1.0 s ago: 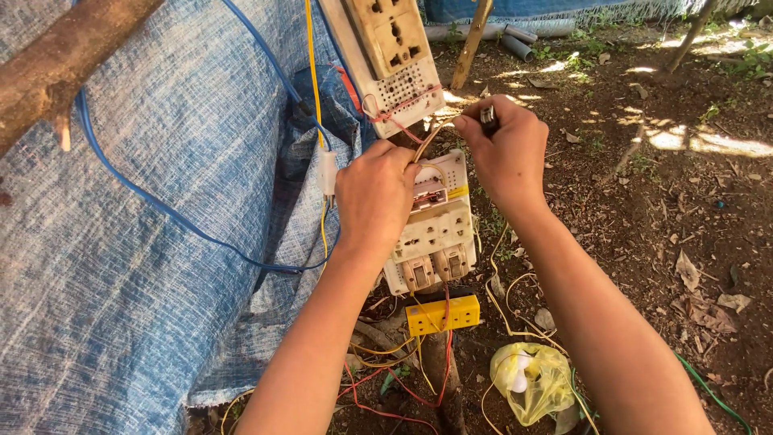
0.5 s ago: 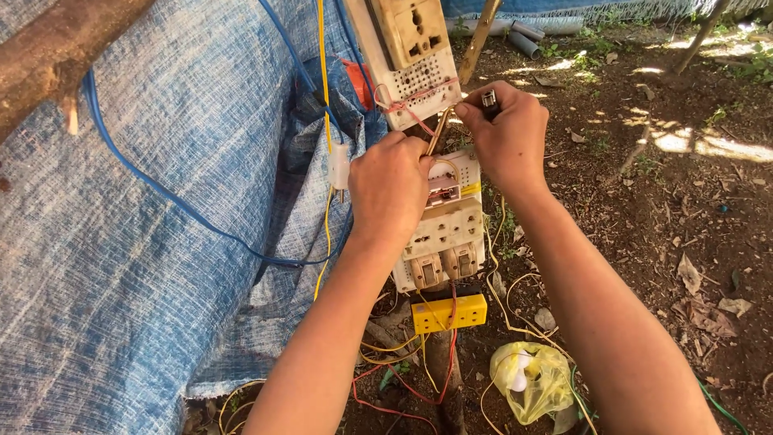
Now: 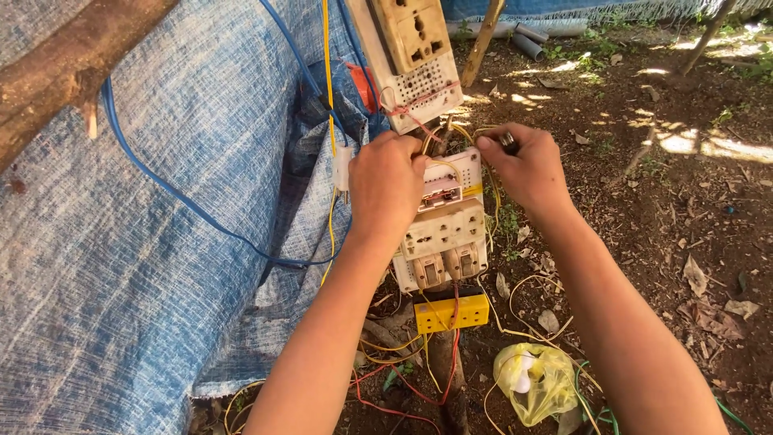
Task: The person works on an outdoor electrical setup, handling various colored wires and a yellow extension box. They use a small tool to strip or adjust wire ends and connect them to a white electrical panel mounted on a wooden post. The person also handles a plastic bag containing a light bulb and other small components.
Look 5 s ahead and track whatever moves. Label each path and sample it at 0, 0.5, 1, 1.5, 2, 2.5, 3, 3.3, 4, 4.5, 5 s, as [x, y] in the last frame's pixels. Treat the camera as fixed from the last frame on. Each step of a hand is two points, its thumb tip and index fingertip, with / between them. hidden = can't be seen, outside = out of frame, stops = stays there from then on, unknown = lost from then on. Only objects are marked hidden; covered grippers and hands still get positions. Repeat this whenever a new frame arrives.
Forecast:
small black and silver lighter: [507, 141] [518, 186] [493, 184] stops
short thin yellow wire: [451, 126] [427, 149] [429, 150] [428, 152] [425, 154] [433, 149] [431, 154] [429, 153] [430, 162] [426, 167] [421, 167]
left hand: [424, 162]/[424, 154] [403, 181]/[411, 167] [404, 196]/[414, 197] [405, 180]/[417, 193] [406, 175]/[419, 180] [400, 172]/[412, 183] [400, 179]/[405, 186] [394, 191]/[406, 203] [405, 192]/[415, 189] [402, 204]/[410, 200] [403, 191]/[415, 180]
right hand: [481, 148]/[479, 145] [489, 183]/[486, 172] [469, 189]/[465, 173] [467, 190]/[463, 177] [466, 192]/[460, 183] [469, 194]/[461, 186] [469, 193]/[461, 184] [469, 193]/[460, 186] [466, 193]/[458, 184] [467, 193]/[458, 184] [472, 193]/[463, 187]

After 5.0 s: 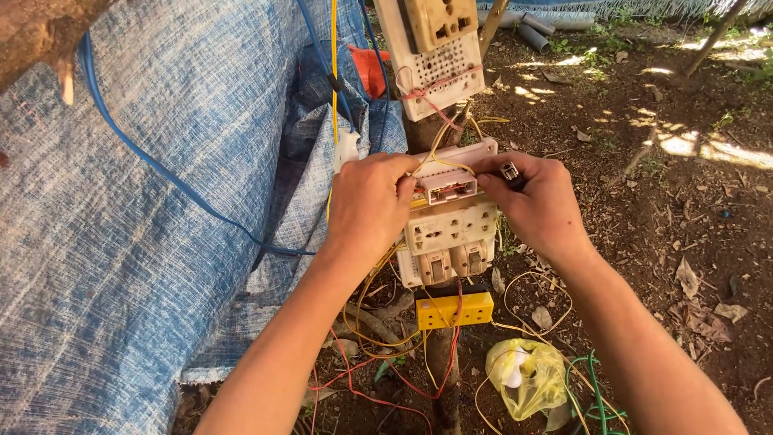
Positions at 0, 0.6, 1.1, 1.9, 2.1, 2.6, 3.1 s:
small black and silver lighter: [510, 173] [500, 163] [500, 157] [506, 174] [510, 178] [534, 193] [567, 265]
left hand: [412, 182]/[424, 170] [407, 183]/[421, 177] [408, 183]/[415, 169] [409, 177]/[418, 161] [411, 177]/[422, 160] [415, 179]/[419, 161] [419, 363]/[422, 348]
right hand: [486, 186]/[476, 180] [483, 177]/[473, 170] [482, 172]/[476, 164] [488, 189]/[477, 175] [488, 190]/[479, 173] [503, 205]/[497, 184] [549, 269]/[545, 260]

